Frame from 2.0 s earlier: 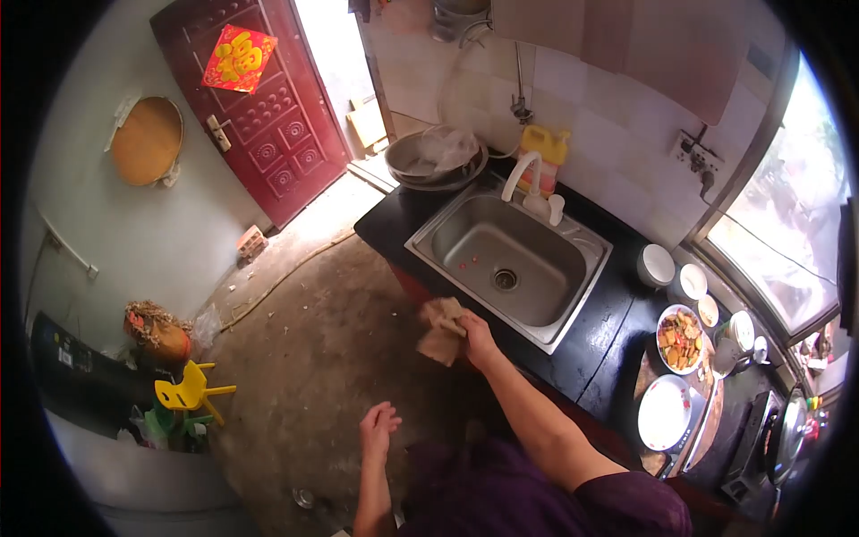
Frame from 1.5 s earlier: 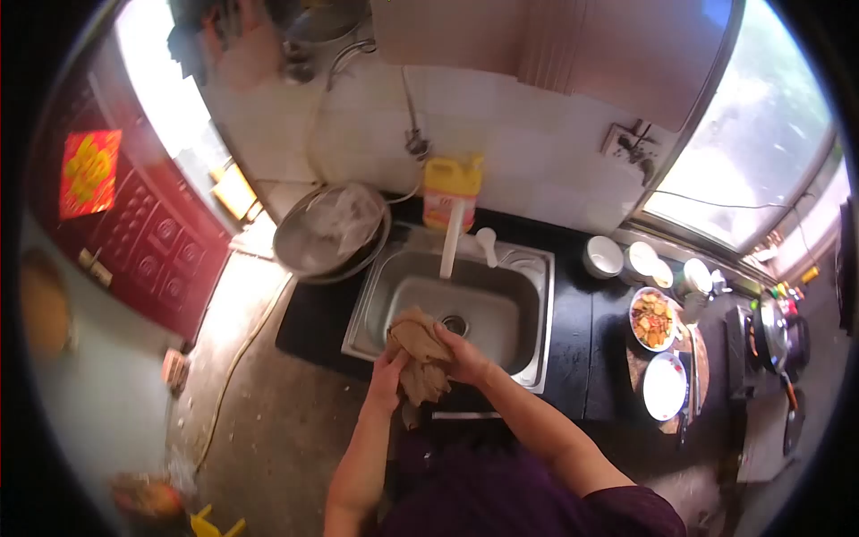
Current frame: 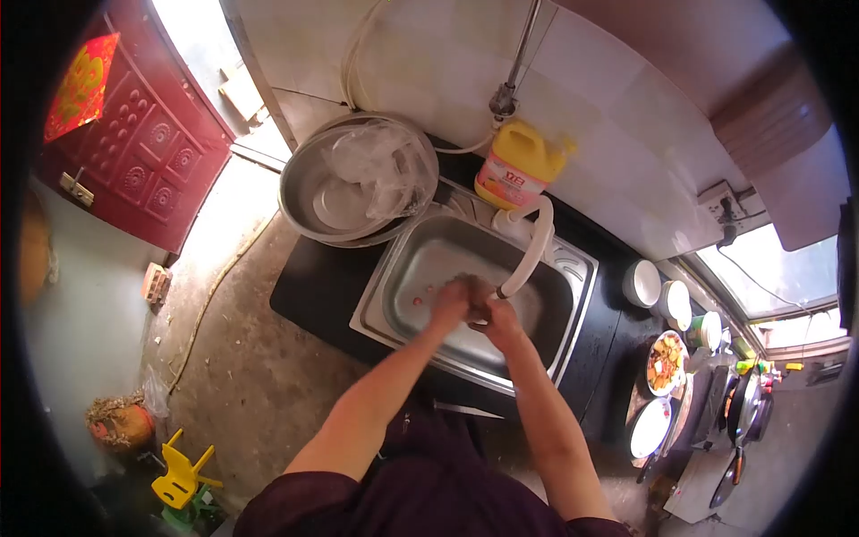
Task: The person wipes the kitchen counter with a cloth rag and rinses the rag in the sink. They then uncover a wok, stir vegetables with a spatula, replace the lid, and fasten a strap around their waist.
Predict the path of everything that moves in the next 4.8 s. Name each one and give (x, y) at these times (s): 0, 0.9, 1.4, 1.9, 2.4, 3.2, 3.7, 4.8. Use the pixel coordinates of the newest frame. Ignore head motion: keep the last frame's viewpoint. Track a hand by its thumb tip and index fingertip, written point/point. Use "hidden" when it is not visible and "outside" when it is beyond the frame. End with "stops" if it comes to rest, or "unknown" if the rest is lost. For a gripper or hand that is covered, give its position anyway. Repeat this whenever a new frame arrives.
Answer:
brown cloth rag: (476, 298) (482, 310) (478, 308) (490, 325) (489, 308) (510, 293) (500, 307) (495, 290)
left hand: (469, 292)/(470, 288) (483, 282)/(472, 276) (478, 277)/(486, 283) (515, 300)/(513, 298) (512, 286)/(503, 282) (481, 290)/(474, 281) (509, 302)/(499, 295) (472, 272)/(477, 272)
right hand: (486, 293)/(476, 293) (496, 294)/(484, 288) (484, 288)/(483, 285) (480, 327)/(482, 309) (480, 311)/(489, 298) (545, 292)/(541, 279) (497, 291)/(490, 286) (524, 287)/(522, 285)

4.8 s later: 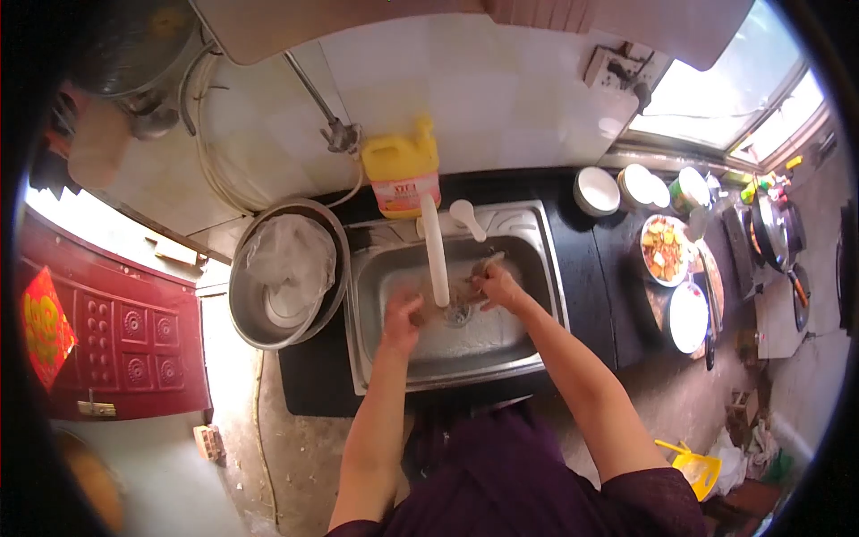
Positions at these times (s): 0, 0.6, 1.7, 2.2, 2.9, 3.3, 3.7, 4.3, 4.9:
brown cloth rag: (447, 297) (426, 311) (473, 304) (436, 305) (444, 320) (445, 302) (454, 320) (445, 312) (461, 306)
left hand: (415, 295)/(422, 290) (419, 313)/(426, 305) (488, 311)/(480, 307) (454, 293)/(438, 285) (486, 321)/(479, 313) (440, 304)/(433, 303) (452, 299)/(447, 297) (467, 317)/(466, 315) (477, 317)/(465, 302)
right hand: (471, 277)/(471, 275) (424, 121)/(419, 139) (474, 295)/(457, 299) (451, 297)/(434, 294) (473, 308)/(455, 311) (442, 293)/(434, 296) (450, 306)/(441, 312) (451, 308)/(444, 304) (465, 299)/(454, 299)

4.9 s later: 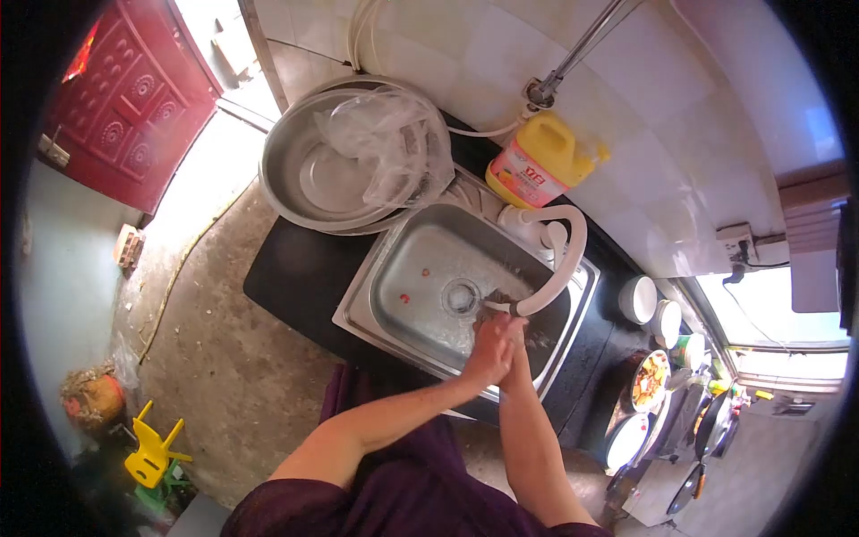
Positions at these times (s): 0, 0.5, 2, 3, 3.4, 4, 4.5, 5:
brown cloth rag: (498, 313) (502, 305) (487, 330) (482, 300) (488, 322) (492, 312) (490, 326) (490, 317)
left hand: (511, 334)/(511, 315) (512, 319)/(506, 291) (486, 279)/(488, 282) (495, 266)/(488, 270) (501, 281)/(508, 291) (509, 287)/(499, 276) (499, 280)/(507, 297) (505, 288)/(495, 283)
right hand: (501, 308)/(490, 300) (483, 306)/(488, 294) (503, 306)/(486, 294) (491, 312)/(501, 301) (486, 323)/(478, 325) (484, 306)/(494, 307) (498, 323)/(490, 329) (482, 323)/(489, 324)

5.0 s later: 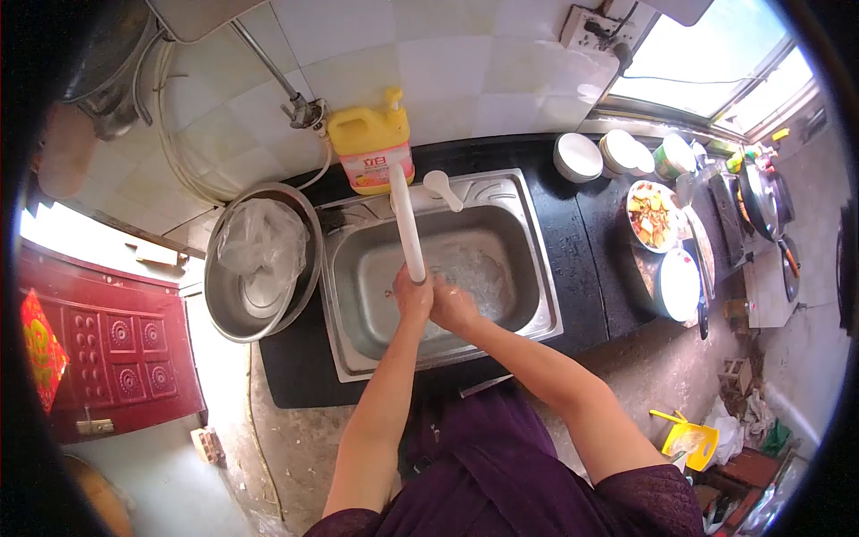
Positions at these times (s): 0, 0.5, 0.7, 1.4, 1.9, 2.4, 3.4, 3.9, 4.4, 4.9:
brown cloth rag: (435, 291) (406, 304) (405, 298) (419, 329) (425, 318) (435, 322) (426, 324) (502, 362) (595, 464) (561, 487)
left hand: (426, 260)/(421, 262) (402, 302)/(401, 288) (402, 299)/(398, 283) (382, 295)/(419, 305) (417, 262)/(413, 281) (454, 335)/(472, 304) (410, 314)/(420, 325) (472, 340)/(487, 341) (647, 487)/(651, 495) (535, 515)/(543, 485)
right hand: (429, 302)/(437, 298) (445, 250)/(432, 219) (449, 279)/(452, 251) (430, 328)/(413, 326) (416, 326)/(415, 311) (435, 337)/(425, 328) (444, 339)/(439, 315) (567, 385)/(556, 379) (585, 513)/(603, 482) outside/(616, 525)

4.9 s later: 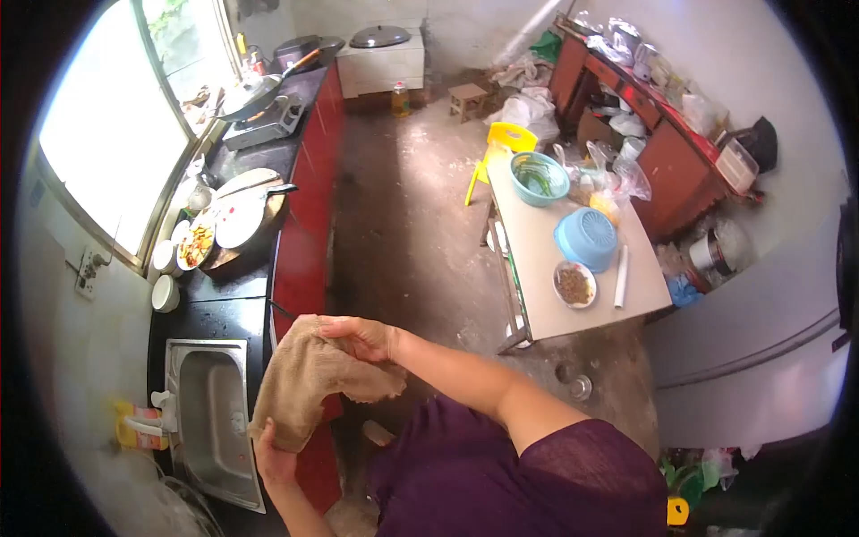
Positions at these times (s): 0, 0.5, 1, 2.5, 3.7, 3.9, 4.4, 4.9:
brown cloth rag: (311, 377) (353, 416) (323, 448) outside outside outside hidden hidden
left hand: (268, 421)/(271, 402) (311, 470)/(302, 458) (288, 490)/(279, 487) outside (299, 210)/(300, 217) (272, 177)/(271, 180) (263, 170)/(246, 182) (259, 158)/(252, 161)
right hand: (324, 335)/(301, 335) (363, 381)/(352, 366) (336, 412)/(331, 406) (306, 468)/(315, 474) (455, 251)/(454, 253) (397, 185)/(397, 188) (280, 81)/(281, 85) (248, 81)/(242, 79)

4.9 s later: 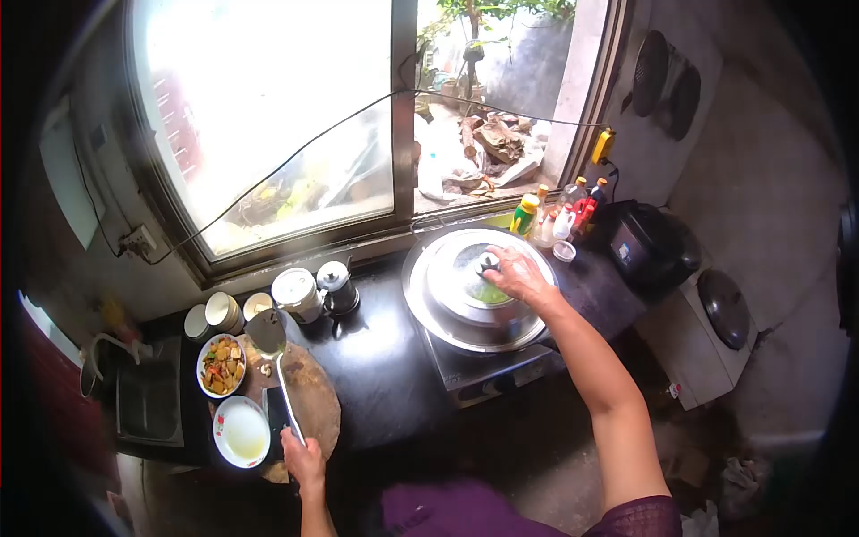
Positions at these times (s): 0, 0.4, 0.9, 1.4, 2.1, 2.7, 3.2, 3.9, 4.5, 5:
metal spatula: (281, 376) (323, 316) (405, 318) (464, 291) (486, 298) (477, 277) (449, 300) (472, 315) (297, 377) (298, 380)
round metal wok lid: (481, 285) (484, 282) (619, 253) (595, 315) (587, 316) (587, 315) (606, 316) (596, 257) (487, 278) (477, 290)
green beans: hidden hidden (517, 286) (541, 270) (537, 257) (542, 274) (527, 283) (509, 302) hidden hidden
left hand: (304, 440)/(293, 433) (311, 410)/(301, 388) (362, 357)/(374, 329) (460, 281)/(464, 280) (495, 313)/(487, 310) (488, 287)/(477, 281) (447, 321)/(440, 313) (449, 374)/(444, 346) (312, 459)/(290, 447) (325, 437)/(309, 434)
right hand: (488, 274)/(491, 253) (486, 260)/(489, 245) (643, 243)/(641, 239) (603, 304)/(602, 296) (596, 309)/(597, 297) (592, 308)/(593, 296) (619, 307)/(622, 297) (621, 232)/(618, 223) (499, 256)/(499, 241) (491, 268)/(490, 241)

